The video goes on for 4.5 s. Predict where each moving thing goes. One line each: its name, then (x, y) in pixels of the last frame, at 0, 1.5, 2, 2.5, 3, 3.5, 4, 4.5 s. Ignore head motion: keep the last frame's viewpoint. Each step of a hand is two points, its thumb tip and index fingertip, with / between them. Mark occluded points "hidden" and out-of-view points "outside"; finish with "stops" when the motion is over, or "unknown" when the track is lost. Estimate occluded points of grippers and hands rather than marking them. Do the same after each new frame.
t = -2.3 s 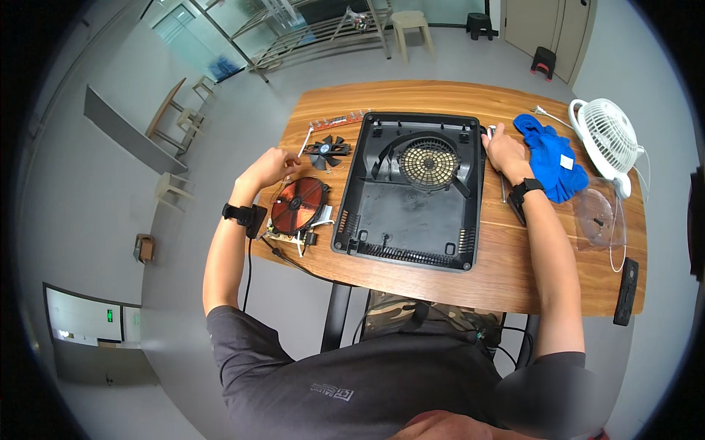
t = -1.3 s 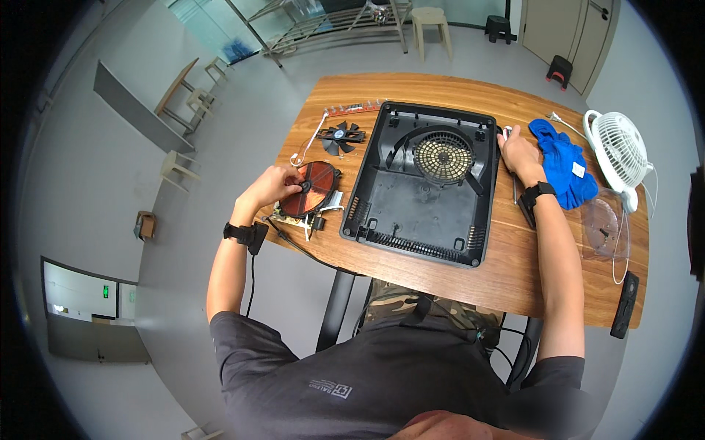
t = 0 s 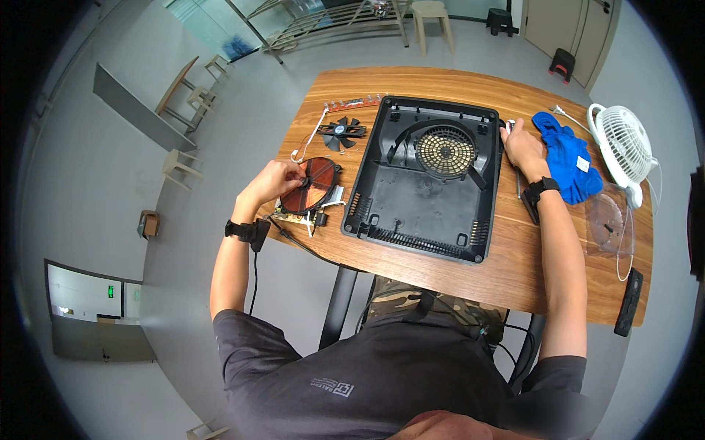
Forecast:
left hand: (299, 183)/(301, 177) (302, 184)/(299, 179) (299, 182)/(300, 175) (301, 184)/(302, 176) (302, 183)/(303, 177) (302, 184)/(302, 178) (285, 179)/(279, 179) (285, 177)/(280, 185)

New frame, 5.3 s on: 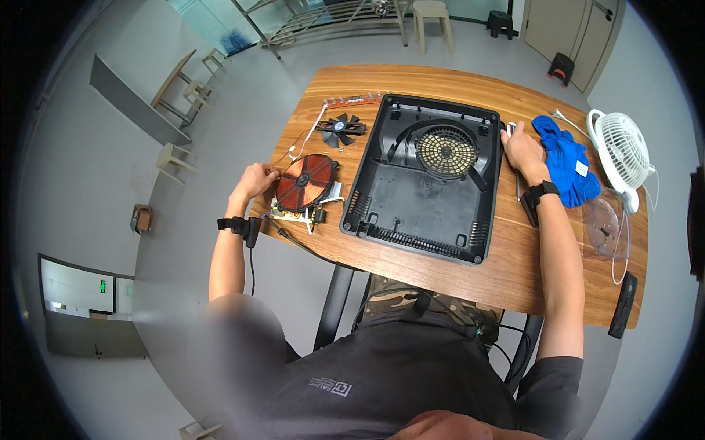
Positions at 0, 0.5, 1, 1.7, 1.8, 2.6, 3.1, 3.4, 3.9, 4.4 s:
left hand: (276, 173)/(273, 175) (280, 174)/(280, 179) (279, 171)/(282, 178) (269, 158)/(279, 163) (269, 158)/(278, 163) (276, 163)/(284, 167) (288, 176)/(287, 174) (289, 177)/(288, 174) (291, 176)/(290, 176) (286, 173)/(281, 169)

